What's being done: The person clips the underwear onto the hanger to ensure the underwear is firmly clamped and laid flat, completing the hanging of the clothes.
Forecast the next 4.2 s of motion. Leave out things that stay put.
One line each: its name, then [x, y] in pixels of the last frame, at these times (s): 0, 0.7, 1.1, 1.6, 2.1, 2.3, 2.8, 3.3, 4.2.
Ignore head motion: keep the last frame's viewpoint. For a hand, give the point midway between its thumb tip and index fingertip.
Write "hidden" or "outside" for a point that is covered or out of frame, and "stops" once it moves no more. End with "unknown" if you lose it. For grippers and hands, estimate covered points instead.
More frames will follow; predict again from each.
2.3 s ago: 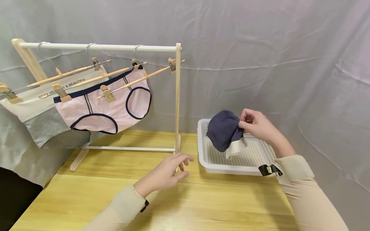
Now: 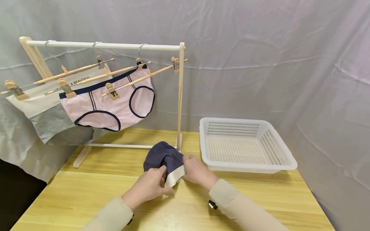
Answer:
navy underwear with cream waistband: [165, 162] [161, 160] [157, 165] [155, 169] [155, 171] [155, 171] [152, 176] [148, 174] [144, 184]
left hand: [171, 184] [146, 167] [137, 164] [131, 168] [140, 178] [137, 179] [130, 178] [123, 159] [119, 174]
right hand: [185, 171] [182, 167] [178, 171] [178, 185] [177, 183] [177, 182] [176, 173] [179, 150] [176, 176]

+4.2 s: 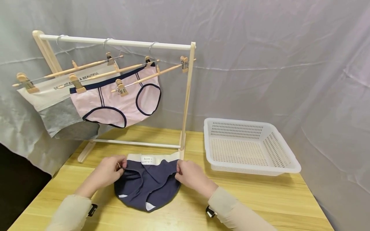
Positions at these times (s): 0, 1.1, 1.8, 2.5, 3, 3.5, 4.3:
right hand: [180, 174] [174, 162] [179, 157] [178, 162] [185, 176] [186, 178] [178, 172]

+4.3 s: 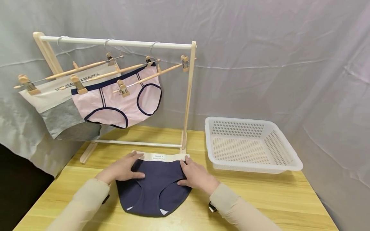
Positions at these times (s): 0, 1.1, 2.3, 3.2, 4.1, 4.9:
wooden clip hanger: [154, 75] [155, 75] [154, 68] [138, 87] [152, 149] [163, 151]
left hand: [145, 163] [135, 85] [131, 82] [111, 106] [127, 154] [140, 152]
right hand: [180, 171] [184, 129] [184, 131] [181, 162] [182, 174] [183, 179]

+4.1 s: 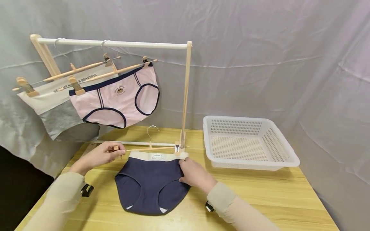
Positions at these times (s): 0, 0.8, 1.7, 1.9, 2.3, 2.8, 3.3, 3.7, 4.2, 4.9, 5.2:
wooden clip hanger: [151, 148] [161, 150] [164, 149] [162, 149] [165, 148] stops
left hand: [126, 154] [139, 151] [134, 149] [132, 153] stops
right hand: [181, 173] [182, 177] [177, 172] [165, 161] [145, 150] [140, 148] [139, 148] [138, 151] [137, 147] [138, 142] [138, 142]

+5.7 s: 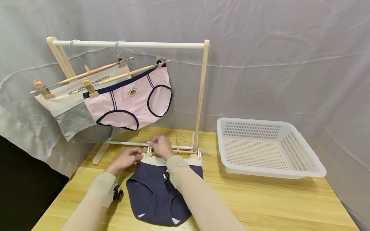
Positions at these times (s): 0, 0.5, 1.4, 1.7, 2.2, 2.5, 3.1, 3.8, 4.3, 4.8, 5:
navy underwear with cream waistband: [160, 189] [160, 188] [160, 188] [160, 188] [163, 187] [164, 187] [171, 189] [174, 189] [174, 190] [170, 192] [169, 193]
wooden clip hanger: [177, 151] [177, 151] [177, 151] [177, 151] [175, 150] [173, 151] [180, 152] [172, 152] [172, 152] [171, 157] [169, 156]
left hand: [145, 156] [146, 155] [146, 154] [146, 154] [143, 154] [148, 149] [188, 148] [201, 152] [202, 151] [198, 153] [196, 151]
right hand: [150, 144] [150, 143] [149, 145] [149, 146] [159, 147] [172, 150] [200, 159] [202, 165] [202, 166] [199, 169] [198, 167]

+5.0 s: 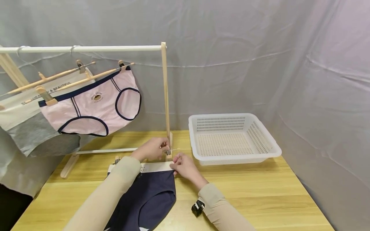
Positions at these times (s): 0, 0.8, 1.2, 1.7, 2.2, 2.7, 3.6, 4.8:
navy underwear with cream waistband: [145, 194] [145, 194] [144, 195] [144, 194] [144, 194] [145, 193] [140, 196] [137, 196]
left hand: [169, 149] [171, 148] [171, 150] [168, 147] [169, 148] [169, 149] [149, 148] [123, 165]

